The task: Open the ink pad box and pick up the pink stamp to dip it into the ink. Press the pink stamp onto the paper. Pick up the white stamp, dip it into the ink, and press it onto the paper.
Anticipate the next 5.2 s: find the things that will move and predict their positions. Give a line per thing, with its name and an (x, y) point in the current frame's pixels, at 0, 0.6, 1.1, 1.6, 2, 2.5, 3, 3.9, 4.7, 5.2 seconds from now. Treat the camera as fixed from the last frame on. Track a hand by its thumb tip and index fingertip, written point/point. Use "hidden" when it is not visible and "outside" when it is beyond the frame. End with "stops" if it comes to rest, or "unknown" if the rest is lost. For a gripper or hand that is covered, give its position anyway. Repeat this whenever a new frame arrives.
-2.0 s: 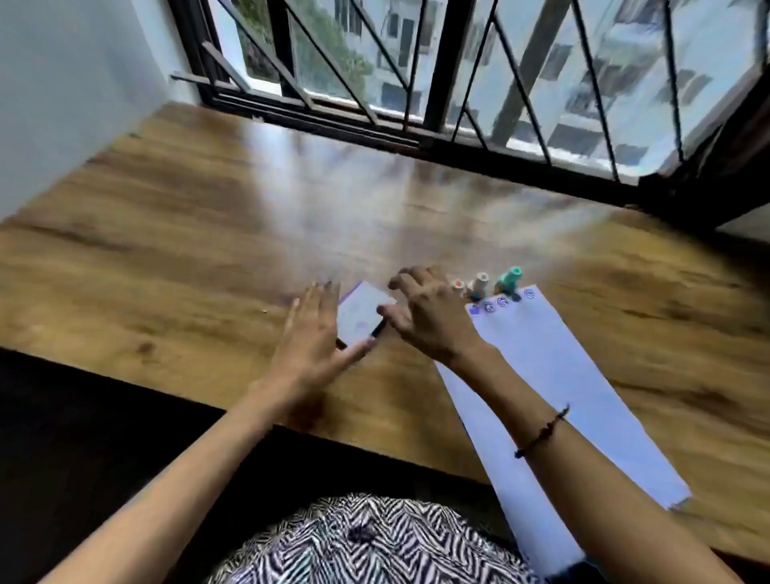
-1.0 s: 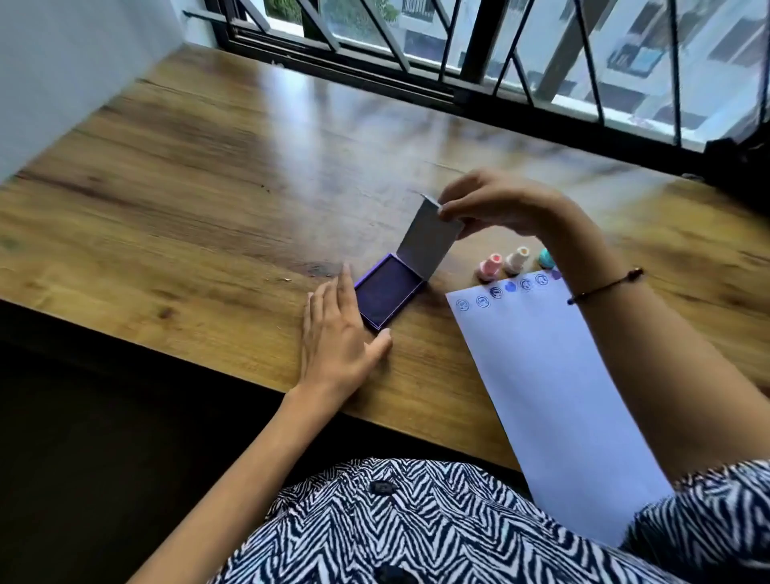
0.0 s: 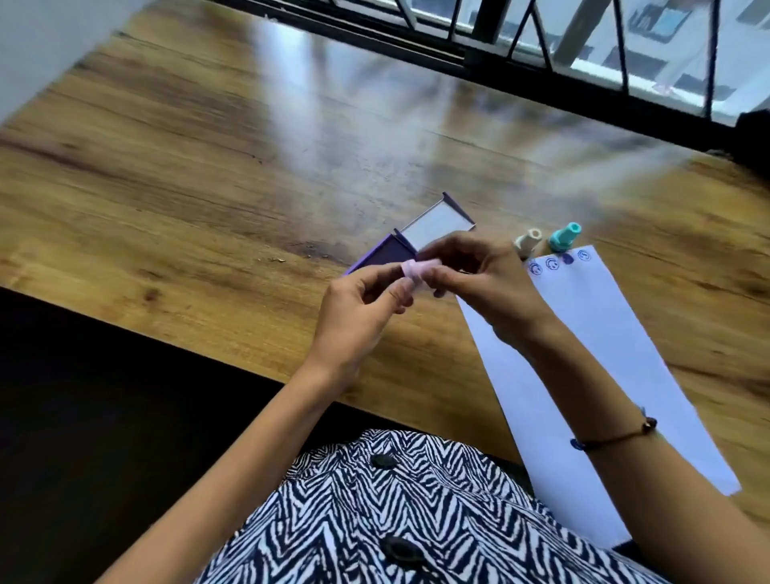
pink stamp: (422, 272) hidden hidden (535, 304) (489, 317) (468, 327) (491, 316) (513, 329) (404, 325) (407, 330)
pink stamp cap: (409, 275) (354, 271) (355, 269) (489, 358) (471, 366) (466, 371) (473, 380) (491, 327) hidden hidden
left hand: (413, 278)/(417, 263) (352, 264)/(364, 274) (351, 261)/(363, 269) (494, 363)/(486, 343) (475, 369)/(460, 355) (468, 373)/(457, 360) (479, 384)/(467, 366) (491, 331)/(504, 328) (363, 291)/(376, 283) (396, 260)/(410, 255)
right hand: (416, 271)/(414, 261) (402, 246)/(397, 248) (399, 252)/(391, 251) (534, 297)/(538, 292) (494, 312)/(487, 303) (471, 319)/(475, 315) (493, 313)/(484, 303) (503, 320)/(509, 312) (408, 313)/(398, 298) (531, 235)/(532, 211)

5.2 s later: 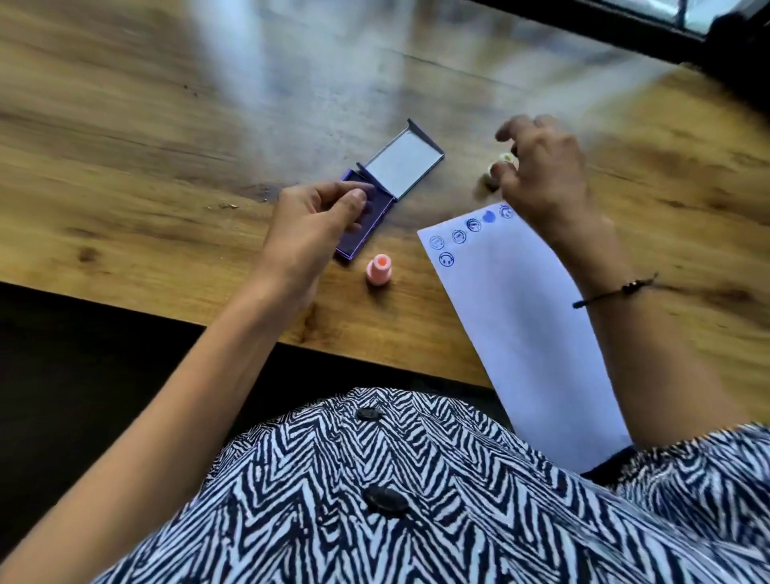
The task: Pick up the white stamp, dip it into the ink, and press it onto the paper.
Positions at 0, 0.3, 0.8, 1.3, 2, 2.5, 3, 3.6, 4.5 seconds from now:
white stamp: (499, 170) (486, 191) (392, 191) (338, 169) (354, 197) (384, 170) (470, 243) (460, 242) (529, 250)
white stamp cap: hidden hidden (376, 194) (322, 175) (301, 192) (323, 195) (470, 307) (465, 311) (470, 272)
left hand: (359, 193)/(374, 185) (402, 174)/(416, 165) (378, 199)/(382, 196) (318, 173)/(326, 178) (293, 184)/(302, 190) (321, 192)/(327, 187) (470, 310)/(448, 303) (472, 314)/(453, 297) (468, 274)/(472, 261)
right hand: (502, 158)/(503, 132) (500, 179)/(491, 167) (387, 195)/(384, 182) (338, 172)/(327, 158) (364, 180)/(353, 181) (386, 163)/(373, 159) (479, 239)/(472, 232) (479, 244)/(470, 235) (519, 243)/(524, 237)

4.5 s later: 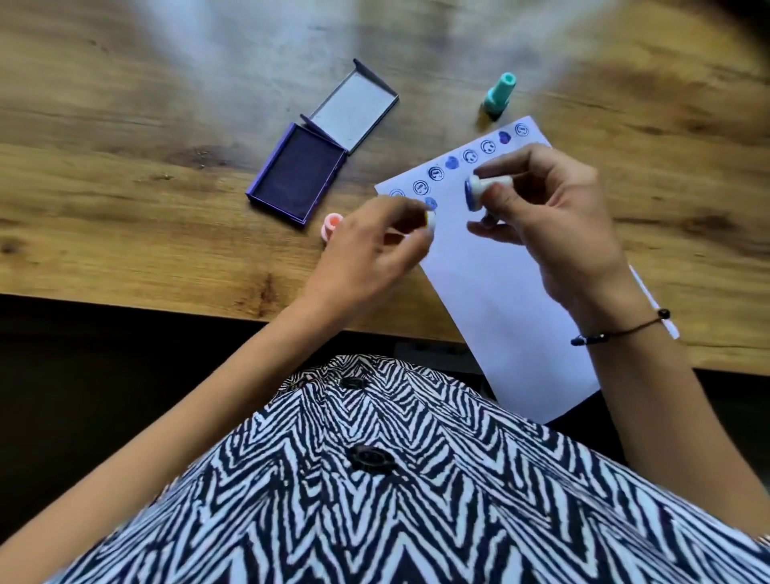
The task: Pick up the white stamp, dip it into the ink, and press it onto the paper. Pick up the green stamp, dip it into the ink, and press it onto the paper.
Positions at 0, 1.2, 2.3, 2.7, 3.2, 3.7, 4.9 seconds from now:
white stamp: (487, 190) hidden (372, 254) stops
green stamp: (498, 95) (498, 95) (381, 113) (274, 118) (292, 172) (405, 112) (443, 190)
green stamp cap: hidden hidden (359, 117) (255, 122) (205, 148) (346, 157) (480, 270)
left hand: (426, 224)/(431, 210) (364, 171)/(380, 160) (353, 124)/(360, 111) (257, 119)/(261, 121) (201, 141)/(203, 147) (352, 168)/(362, 165) (476, 260)/(462, 256)
right hand: (477, 184)/(480, 176) (366, 251)/(365, 239) (383, 126)/(372, 113) (278, 110)/(266, 110) (297, 164)/(278, 160) (397, 129)/(384, 110) (460, 182)/(443, 170)

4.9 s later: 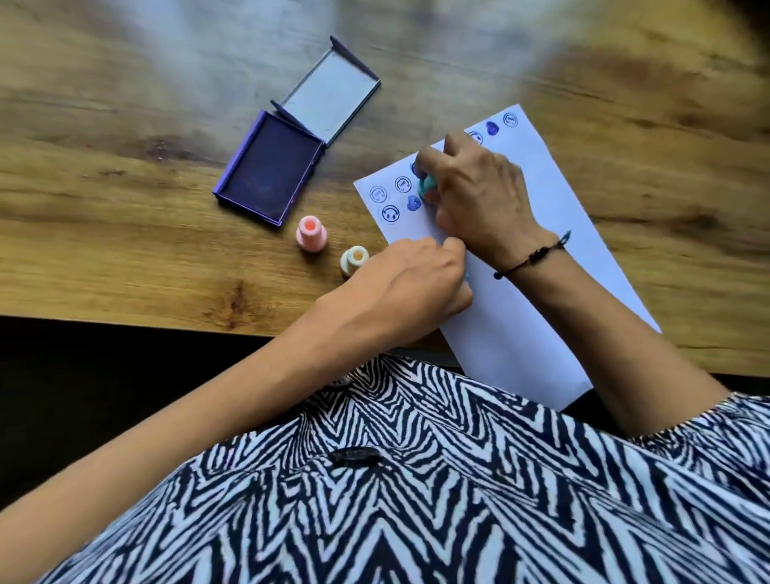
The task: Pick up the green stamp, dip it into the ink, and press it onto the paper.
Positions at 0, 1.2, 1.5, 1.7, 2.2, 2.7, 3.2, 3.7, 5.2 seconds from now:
green stamp: (428, 185) (304, 132) (255, 165) (211, 89) (292, 115) (459, 160) (441, 169) (465, 149) (437, 188)
green stamp cap: (467, 277) (238, 154) (165, 175) (137, 155) (186, 147) (354, 211) (465, 254) (465, 257) (414, 192)
left hand: (463, 266)/(448, 262) (239, 151)/(251, 148) (159, 169)/(176, 167) (129, 146)/(149, 143) (185, 138)/(201, 143) (468, 248)/(455, 247) (464, 248)/(442, 244) (464, 249)/(444, 246) (416, 188)/(433, 184)
right hand: (447, 179)/(429, 165) (307, 130)/(290, 117) (266, 151)/(251, 145) (224, 92)/(204, 82) (303, 140)/(284, 119) (459, 166)/(453, 152) (458, 160)/(442, 147) (463, 156)/(454, 141) (424, 189)/(425, 171)

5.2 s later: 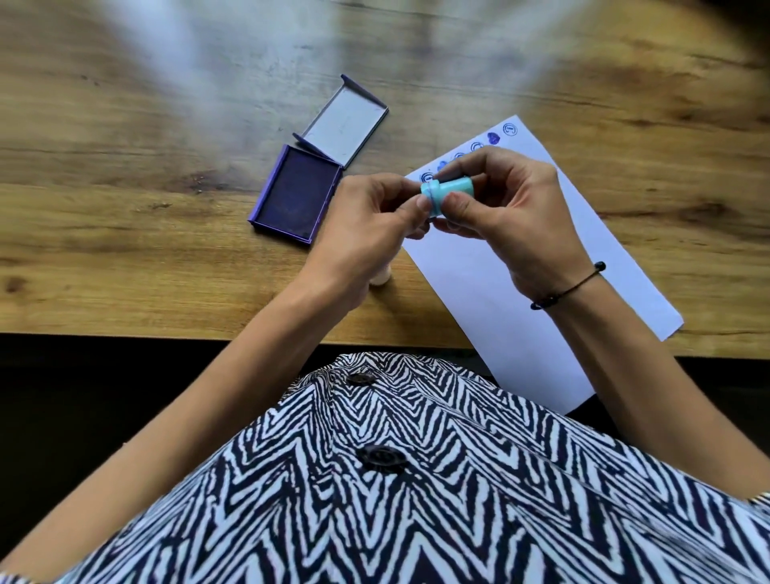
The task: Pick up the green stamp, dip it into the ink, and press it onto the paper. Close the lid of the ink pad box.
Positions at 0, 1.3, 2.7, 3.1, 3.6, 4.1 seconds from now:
purple ink pad box with hinged lid: (313, 166) (350, 103) (287, 172) (284, 170) stops
green stamp: (449, 194) (395, 238) stops
left hand: (430, 195)/(445, 190) (362, 124)/(319, 44) (303, 211)/(196, 128) (285, 217)/(194, 132) (273, 213)/(195, 135) (267, 212)/(199, 135)
right hand: (437, 195)/(437, 179) (400, 25)/(351, 109) (285, 219)/(289, 167) (282, 215)/(288, 167) stops

